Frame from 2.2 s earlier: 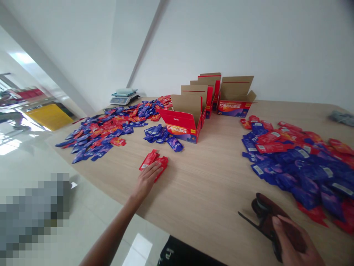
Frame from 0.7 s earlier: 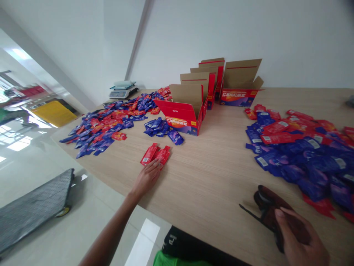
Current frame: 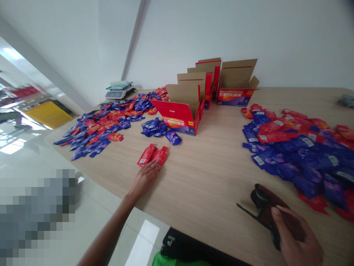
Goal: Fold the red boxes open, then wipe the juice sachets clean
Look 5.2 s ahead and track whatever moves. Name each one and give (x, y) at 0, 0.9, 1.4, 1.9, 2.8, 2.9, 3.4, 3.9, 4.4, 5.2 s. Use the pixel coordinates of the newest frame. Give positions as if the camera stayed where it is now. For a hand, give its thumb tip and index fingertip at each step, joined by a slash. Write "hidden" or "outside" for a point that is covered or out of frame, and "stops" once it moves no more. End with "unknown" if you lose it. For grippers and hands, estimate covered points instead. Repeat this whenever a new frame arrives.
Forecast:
brown and black wiping cloth: (272, 213) (267, 241) (274, 243) (269, 244) (270, 248) (268, 248) (269, 248) (272, 245) (281, 229) (218, 172)
blue juice sachet: (262, 160) (262, 162) (261, 163) (247, 170) (209, 192) (201, 191) (210, 196) (222, 208) (222, 206) (218, 205)
left hand: (156, 172)/(161, 167) (272, 157)/(271, 151) (267, 155)/(262, 150) unknown
right hand: (274, 211)/(277, 210) (288, 258)/(273, 240) (297, 265)/(278, 244) (286, 256)/(274, 240) (284, 250)/(281, 245) (282, 250)/(280, 245) (284, 248)/(282, 244) (288, 248)/(285, 244) (296, 222)/(292, 219) (220, 179)/(218, 176)

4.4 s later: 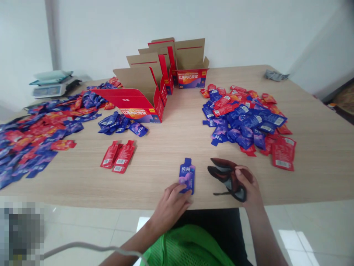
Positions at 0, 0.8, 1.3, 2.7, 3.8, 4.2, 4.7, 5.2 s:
brown and black wiping cloth: (228, 178) (181, 151) (178, 169) (178, 181) (188, 143) (220, 167) (225, 176) (225, 176)
blue juice sachet: (187, 178) (185, 178) (186, 184) (182, 170) (183, 178) (184, 178) (183, 178) (187, 173)
left hand: (188, 202)/(192, 190) (188, 211)/(190, 199) (188, 211)/(190, 199) (188, 210)/(190, 200) (191, 219)/(189, 195) (180, 168)/(175, 162) (186, 166)/(184, 161) (178, 187)/(185, 187)
right hand: (235, 170)/(234, 168) (183, 156)/(182, 154) (180, 176)/(179, 175) (180, 185)/(178, 184) (188, 147)/(187, 144) (221, 168)/(223, 164) (227, 177)/(230, 173) (227, 177)/(229, 173)

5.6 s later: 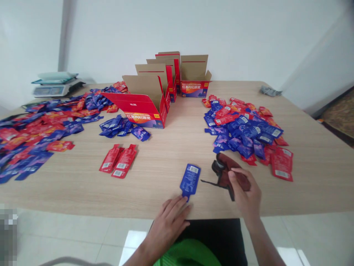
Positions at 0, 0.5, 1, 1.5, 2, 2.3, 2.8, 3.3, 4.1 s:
brown and black wiping cloth: (228, 174) (186, 163) (178, 188) (185, 164) (190, 150) (178, 190) (193, 147) (183, 162) (203, 151)
blue juice sachet: (190, 181) (189, 182) (190, 173) (188, 186) (189, 180) (190, 173) (190, 181) stops
right hand: (229, 175)/(230, 171) (188, 169)/(186, 167) (182, 193)/(180, 191) (188, 173)/(186, 168) (191, 156)/(189, 153) (183, 192)/(180, 190) (192, 153)/(190, 150) (187, 167)/(184, 166) (202, 155)/(201, 152)

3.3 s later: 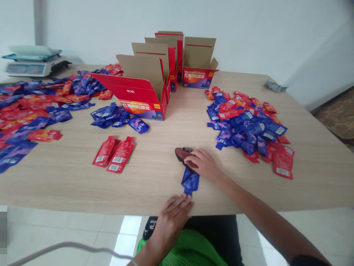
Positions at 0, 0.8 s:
brown and black wiping cloth: (185, 158) (208, 147)
right hand: (189, 163)/(186, 162) (207, 151)/(206, 148)

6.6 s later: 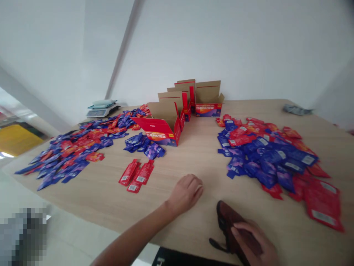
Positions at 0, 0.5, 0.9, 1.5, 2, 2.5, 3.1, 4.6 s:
brown and black wiping cloth: (236, 233) outside (264, 265) outside outside outside (245, 222) (201, 174)
blue juice sachet: (236, 169) (236, 169) (236, 166) (238, 168) (217, 164) (199, 211) (201, 215) (200, 214)
left hand: (200, 189)/(200, 185) (262, 191)/(262, 180) (239, 170)/(235, 161) (235, 174)/(235, 165) (215, 167)/(213, 170) (202, 214)/(194, 193) outside/(208, 253) (195, 259)/(206, 251)
right hand: (234, 235)/(235, 231) outside outside outside/(259, 265) outside outside (249, 215)/(249, 209) (200, 180)/(198, 178)

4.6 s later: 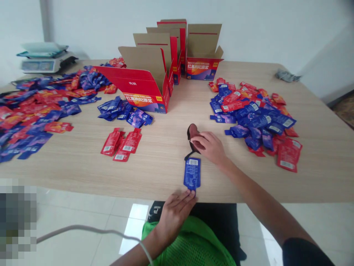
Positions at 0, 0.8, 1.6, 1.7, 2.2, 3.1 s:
brown and black wiping cloth: (195, 139) (194, 143) (185, 172) (184, 179) (193, 144) (204, 139)
blue juice sachet: (192, 174) (192, 173) (190, 172) (192, 166) (192, 173) (192, 174)
right hand: (194, 145)/(191, 143) (193, 152)/(190, 149) (191, 176)/(187, 174) (189, 183)/(185, 183) (195, 151)/(192, 148) (203, 144)/(203, 140)

